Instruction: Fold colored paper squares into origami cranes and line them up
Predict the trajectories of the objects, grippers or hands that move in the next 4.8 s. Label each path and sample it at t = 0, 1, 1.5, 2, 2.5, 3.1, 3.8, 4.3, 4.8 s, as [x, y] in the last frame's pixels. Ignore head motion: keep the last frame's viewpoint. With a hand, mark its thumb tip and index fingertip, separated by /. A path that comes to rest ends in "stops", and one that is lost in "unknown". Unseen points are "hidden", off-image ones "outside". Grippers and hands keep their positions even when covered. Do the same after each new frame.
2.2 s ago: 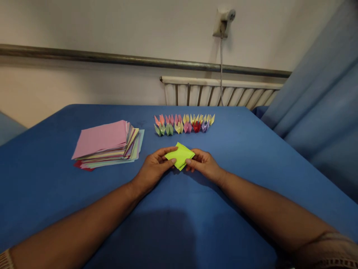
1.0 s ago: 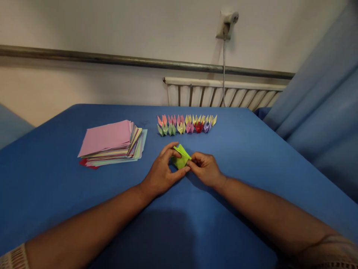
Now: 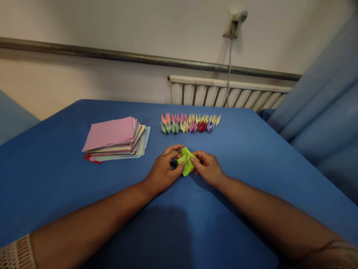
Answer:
left hand: [185, 163]/[184, 164] [181, 158]/[179, 158] [178, 158]/[179, 154] [182, 160]/[180, 158] [184, 158]/[179, 156] [186, 161]/[181, 154] [184, 158]/[176, 158] [189, 164]/[188, 166] [185, 162]/[184, 164]
right hand: [189, 159]/[188, 160] [187, 164]/[189, 150] [193, 163]/[186, 147] [194, 162]/[187, 160] [193, 160]/[193, 147] [191, 157]/[192, 158] [188, 160]/[195, 159] [191, 163]/[195, 162] [191, 164]/[194, 163]

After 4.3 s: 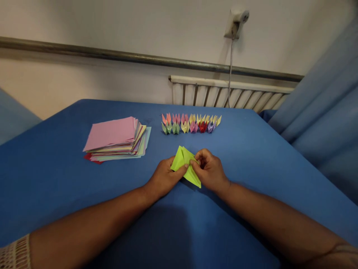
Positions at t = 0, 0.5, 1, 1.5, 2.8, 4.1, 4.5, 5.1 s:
lime green origami paper: [185, 164] [183, 162] [183, 159] [185, 169] [183, 156] [178, 155] [183, 163] [178, 176]
left hand: [189, 165]/[188, 166] [185, 163]/[185, 165] [188, 163]/[187, 161] [191, 171]/[191, 166] [174, 149]/[172, 149] [177, 150]/[178, 151] [186, 159]/[187, 159] [186, 171]/[184, 166]
right hand: [192, 163]/[195, 163] [191, 165]/[194, 164] [190, 168]/[188, 170] [189, 161]/[191, 161] [190, 159]/[194, 164] [195, 155]/[184, 166] [192, 159]/[191, 162] [190, 166]/[194, 168]

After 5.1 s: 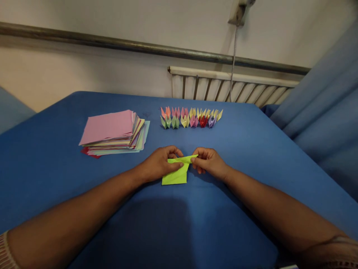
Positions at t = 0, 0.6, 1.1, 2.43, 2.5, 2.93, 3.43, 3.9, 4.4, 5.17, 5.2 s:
lime green origami paper: [177, 170] [183, 167] [183, 167] [185, 165] [185, 165] [184, 166] [184, 167] [180, 171] [178, 169] stops
left hand: [185, 165]/[183, 161] [184, 168]/[188, 165] [187, 167]/[184, 166] [184, 165]/[182, 166] [184, 165]/[182, 166] [184, 164]/[182, 166] [183, 164]/[183, 165] [181, 166]/[184, 167] [176, 181]/[181, 180] [178, 172]/[179, 171] [178, 169]/[178, 169]
right hand: [189, 161]/[193, 162] [198, 160]/[202, 160] [200, 159]/[199, 158] [202, 157]/[196, 150] [199, 160]/[194, 149] [191, 162]/[192, 143] [198, 153]/[194, 145] [190, 171]/[183, 166] [185, 175]/[180, 167] [183, 169]/[181, 162] [183, 166]/[183, 154]

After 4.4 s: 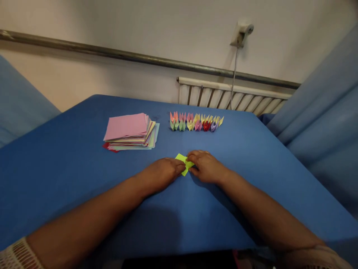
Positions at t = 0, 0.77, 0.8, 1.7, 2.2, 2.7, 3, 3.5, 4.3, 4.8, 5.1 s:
lime green origami paper: [185, 164] [185, 163] [185, 162] [186, 158] [190, 163] [189, 161] [188, 161] [190, 161] [190, 158] [187, 157] [186, 158]
left hand: [183, 174]/[187, 174] [186, 166]/[186, 166] [186, 163]/[185, 164] [181, 159]/[181, 144] [185, 171]/[190, 168] [184, 165]/[184, 168] [183, 166]/[184, 163] [186, 168]/[188, 167] [189, 170]/[190, 164] [183, 168]/[182, 170] [181, 168]/[183, 167]
right hand: [191, 170]/[186, 163] [190, 163]/[189, 157] [191, 160]/[191, 150] [191, 157]/[192, 154] [199, 170]/[193, 163] [196, 166]/[198, 168] [197, 165]/[197, 166] [199, 165]/[188, 154] [201, 164]/[192, 159] [192, 162]/[192, 163] [189, 162]/[192, 162]

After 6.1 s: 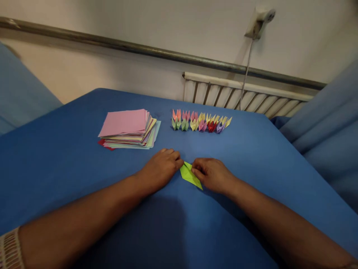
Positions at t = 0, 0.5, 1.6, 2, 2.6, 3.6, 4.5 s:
left hand: [181, 167]/[181, 169] [186, 178]/[184, 172] [188, 179]/[184, 179] [184, 173]/[183, 176] [183, 174]/[185, 172] [179, 194]/[188, 180] [190, 174]/[193, 162]
right hand: [194, 171]/[193, 173] [196, 173]/[186, 172] [194, 180]/[190, 174] [192, 171]/[192, 172] [193, 169]/[193, 170] [193, 169]/[195, 169] [190, 173]/[193, 170]

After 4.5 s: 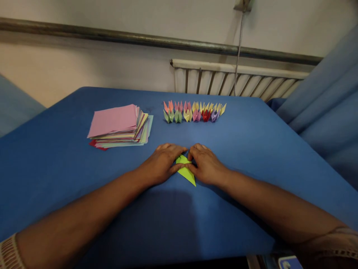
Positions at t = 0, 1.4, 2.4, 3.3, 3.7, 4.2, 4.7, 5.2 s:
lime green origami paper: [185, 169] [183, 152] [184, 153] [179, 149] [177, 148] [178, 153] [175, 148] [175, 147]
left hand: [186, 166]/[188, 154] [183, 153]/[177, 153] [190, 166]/[188, 154] [180, 150]/[186, 161] [179, 150]/[181, 150] [179, 148]/[182, 148] [174, 145]/[176, 143] [172, 144]/[174, 143]
right hand: [187, 165]/[189, 161] [182, 154]/[184, 152] [186, 148]/[192, 156] [182, 162]/[185, 156] [186, 152]/[188, 158] [182, 157]/[190, 160] [186, 151]/[189, 156] [191, 142]/[189, 154]

